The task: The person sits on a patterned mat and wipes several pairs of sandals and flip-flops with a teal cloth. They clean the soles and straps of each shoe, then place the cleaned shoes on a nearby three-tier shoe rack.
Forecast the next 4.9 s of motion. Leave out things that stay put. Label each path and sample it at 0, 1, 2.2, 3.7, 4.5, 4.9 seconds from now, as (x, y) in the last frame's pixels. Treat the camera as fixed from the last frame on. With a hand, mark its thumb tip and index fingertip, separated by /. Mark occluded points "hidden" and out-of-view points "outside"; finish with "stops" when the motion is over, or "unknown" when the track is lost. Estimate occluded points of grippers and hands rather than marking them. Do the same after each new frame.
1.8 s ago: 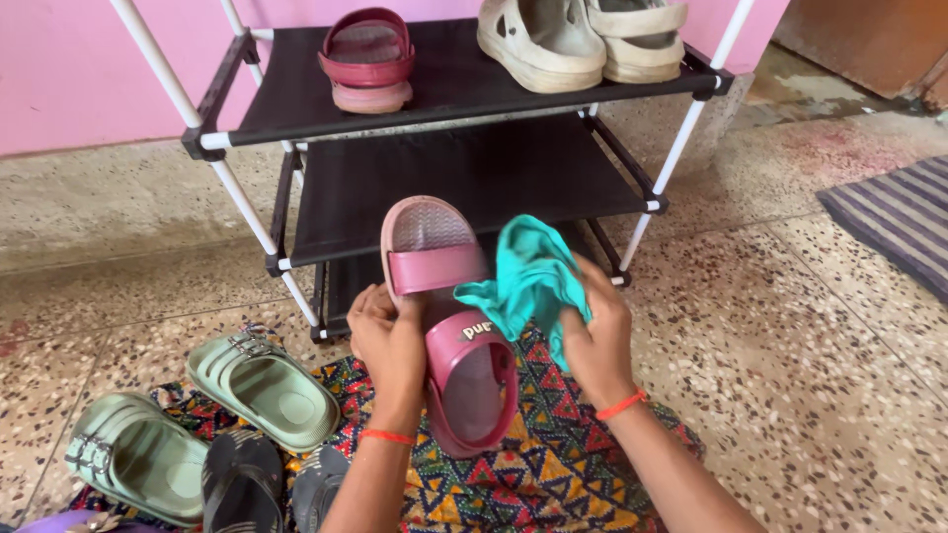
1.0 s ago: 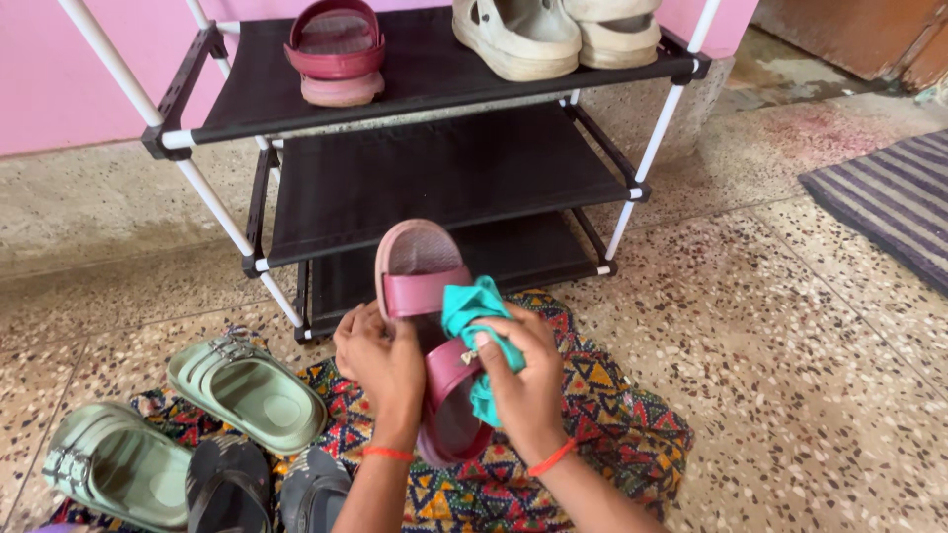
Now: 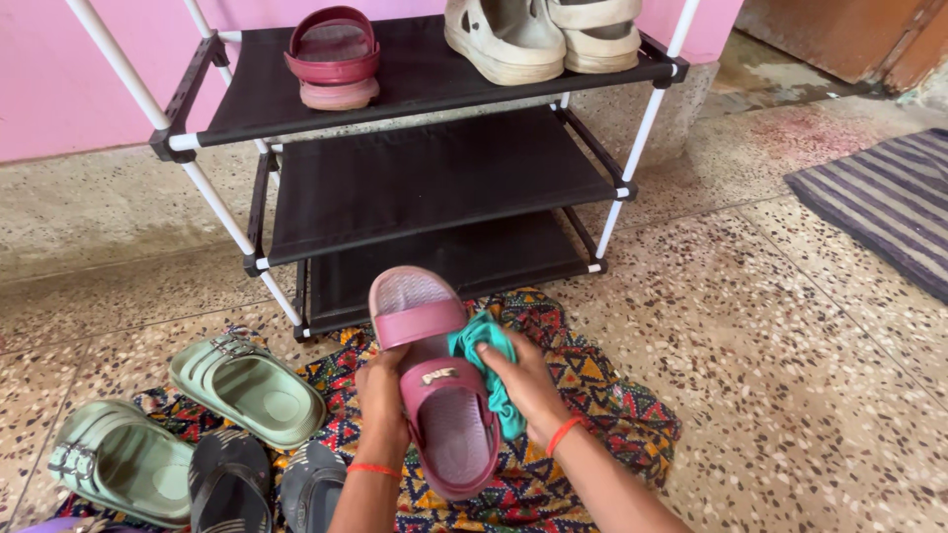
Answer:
pink double-strap sandal: (434, 379) (466, 414) (485, 410) stops
teal cloth: (490, 363) (516, 404) (521, 416) (511, 366) (457, 382) (524, 400)
left hand: (398, 342)/(410, 343) (442, 382)/(438, 372) (458, 426)/(459, 377) (482, 423)/(449, 357) (484, 423)/(472, 364) (474, 429)/(458, 361)
right hand: (482, 345)/(478, 331) (513, 390)/(507, 384) (549, 438)/(521, 404) (531, 376)/(513, 346) (487, 414)/(455, 382) (542, 409)/(519, 386)

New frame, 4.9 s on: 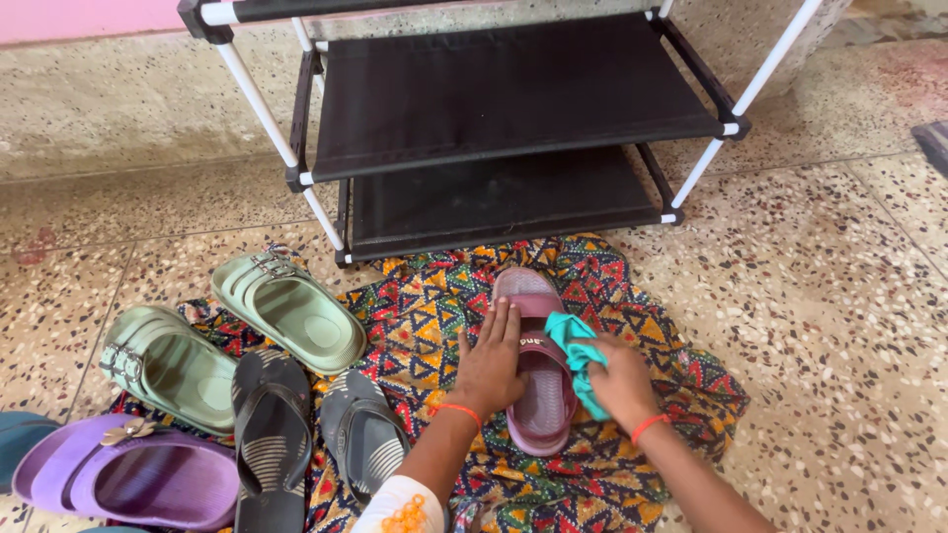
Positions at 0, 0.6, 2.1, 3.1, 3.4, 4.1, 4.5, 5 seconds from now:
pink double-strap sandal: (533, 360) (537, 361) (533, 362) (529, 365) (534, 362) (527, 346) (516, 349) (508, 342)
teal cloth: (578, 352) (574, 322) (565, 313) (535, 348) (593, 351) (587, 336) (582, 327) (568, 325)
left hand: (523, 377)/(510, 305) (524, 384)/(511, 308) (533, 381)/(508, 305) (521, 368)/(502, 307) (523, 378)/(497, 319) (573, 383)/(558, 374) (529, 349)/(525, 365) (510, 356)/(500, 369)
right hand: (597, 364)/(573, 338) (591, 336)/(569, 303) (586, 322)/(568, 287) (556, 374)/(538, 320) (610, 351)/(594, 319) (611, 343)/(590, 307) (608, 341)/(583, 299) (598, 341)/(573, 296)

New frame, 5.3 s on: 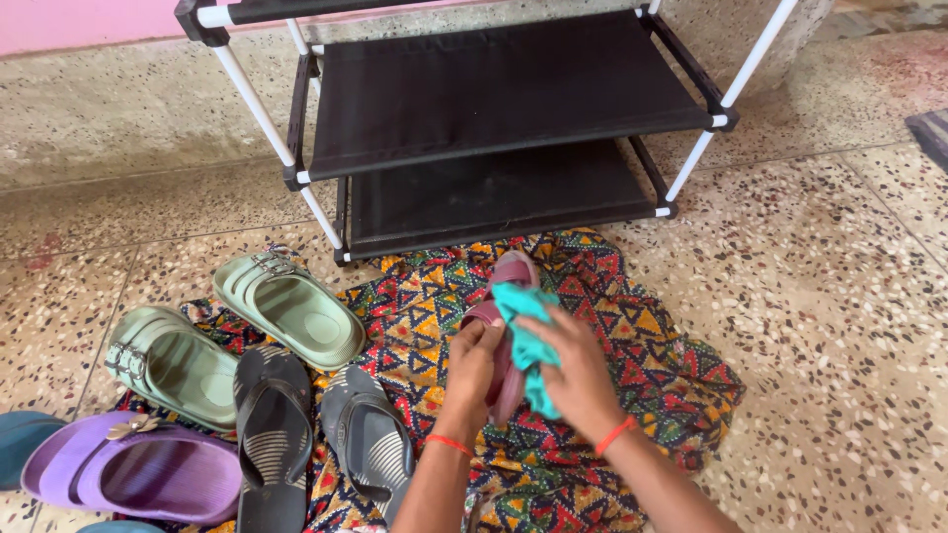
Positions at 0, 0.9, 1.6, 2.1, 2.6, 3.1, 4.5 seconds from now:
pink double-strap sandal: (504, 338) (497, 331) (488, 315) (496, 322) (473, 289) (485, 306) (576, 371)
teal cloth: (527, 335) (519, 316) (506, 327) (548, 285) (504, 358) (536, 315) (623, 319)
left hand: (496, 325)/(508, 331) (486, 312)/(499, 324) (478, 305)/(482, 326) (488, 324)/(494, 342) (470, 302)/(476, 323) (483, 309)/(484, 331) (563, 339)/(556, 333)
right hand: (555, 362)/(523, 320) (549, 371)/(511, 319) (537, 372)/(507, 317) (567, 307)/(567, 259) (512, 399)/(497, 354) (555, 324)/(550, 297) (598, 333)/(574, 330)

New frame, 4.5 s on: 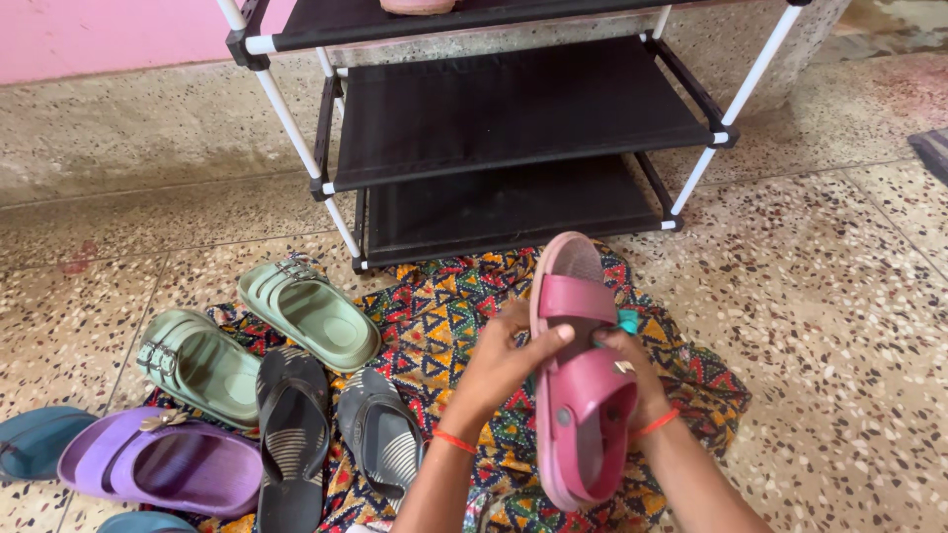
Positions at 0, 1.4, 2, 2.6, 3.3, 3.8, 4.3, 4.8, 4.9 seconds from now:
pink double-strap sandal: (581, 370) (556, 327) (558, 335) (550, 353) (557, 348) (554, 344) (555, 345) (560, 327) (557, 329)
teal cloth: (628, 321) (610, 308) (611, 280) (586, 306) (604, 296) (600, 295) (597, 292) (641, 312) (635, 313)
left hand: (568, 336)/(561, 332) (519, 353)/(507, 328) (522, 361)/(508, 336) (514, 372)/(504, 353) (512, 377)/(504, 350) (511, 372)/(508, 343) (508, 369)/(508, 338) (509, 359)/(508, 330) (509, 362)/(508, 340)
right hand: (603, 335)/(580, 332) (616, 312)/(603, 287) (623, 286)/(602, 262) (600, 325)/(569, 316) (621, 303)/(590, 287) (621, 306)/(590, 281) (614, 300)/(589, 277) (646, 277)/(640, 271) (644, 280)/(638, 278)

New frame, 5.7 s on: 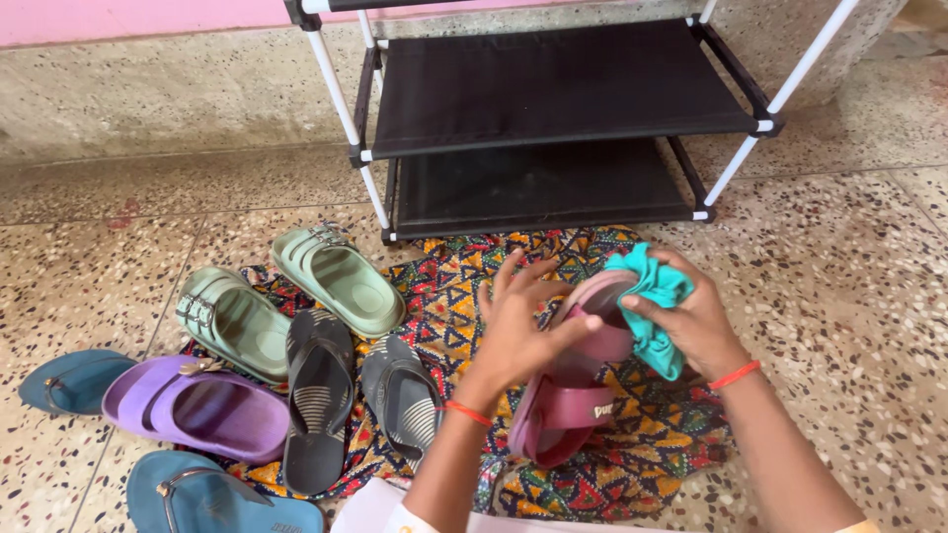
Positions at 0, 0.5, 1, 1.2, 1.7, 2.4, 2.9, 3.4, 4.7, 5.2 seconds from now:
pink double-strap sandal: (576, 370) (564, 363) (555, 372) (554, 366) (547, 373) (549, 357) (545, 371) (551, 361) stops
teal cloth: (652, 303) (634, 285) (594, 298) (613, 300) (570, 291) (607, 295) (565, 293) (612, 299) (619, 305) (600, 287)
left hand: (594, 332)/(569, 296) (570, 312)/(553, 314) (567, 310)/(555, 313) (565, 307)/(548, 299) (553, 305)/(544, 292) (560, 303)/(543, 308) (542, 307)/(543, 303) (564, 307)/(552, 306) (571, 311)/(556, 307) (565, 305)/(555, 297)
right hand: (625, 300)/(638, 256) (624, 283)/(634, 245) (596, 296)/(594, 262) (614, 296)/(613, 258) (573, 294)/(570, 259) (615, 287)/(610, 256) (564, 306)/(551, 287) (610, 296)/(608, 258) (621, 290)/(614, 262) (606, 284)/(602, 254)

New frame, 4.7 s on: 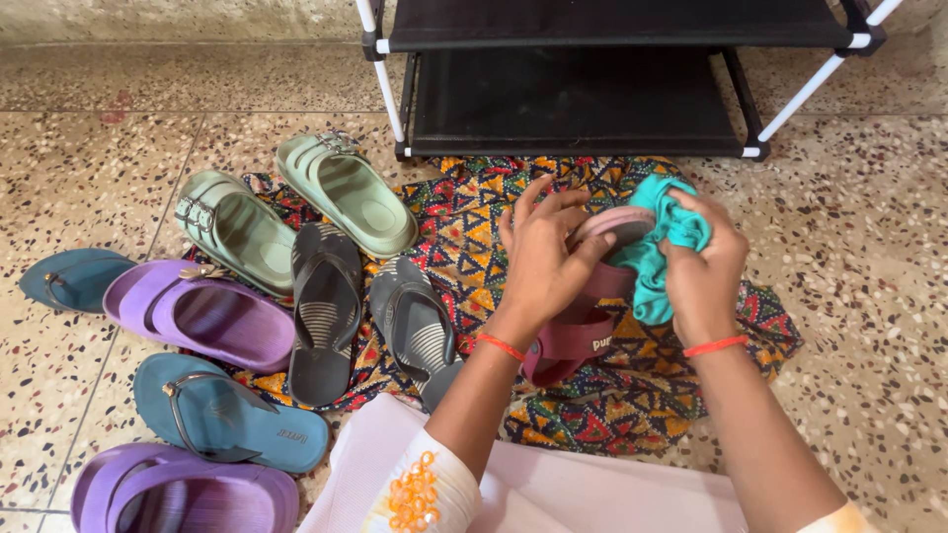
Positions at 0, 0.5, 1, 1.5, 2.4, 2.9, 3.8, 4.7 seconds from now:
pink double-strap sandal: (590, 299) (585, 295) (571, 307) (572, 297) (560, 275) (584, 281) (577, 280) (549, 264)
teal cloth: (662, 241) (645, 220) (612, 226) (619, 222) (734, 193) (616, 215) (610, 217) (614, 321)
left hand: (608, 244)/(590, 239) (603, 236)/(590, 227) (589, 233)/(574, 198) (584, 229)/(582, 195) (570, 210)/(556, 183) (591, 229)/(590, 197) (587, 239)/(586, 206) (541, 214)/(536, 200)
right hand: (668, 224)/(663, 192) (652, 217)/(652, 180) (623, 234)/(614, 202) (622, 236)/(620, 195) (780, 176)/(760, 158) (615, 228)/(614, 205) (618, 223)/(602, 187) (622, 308)/(600, 270)

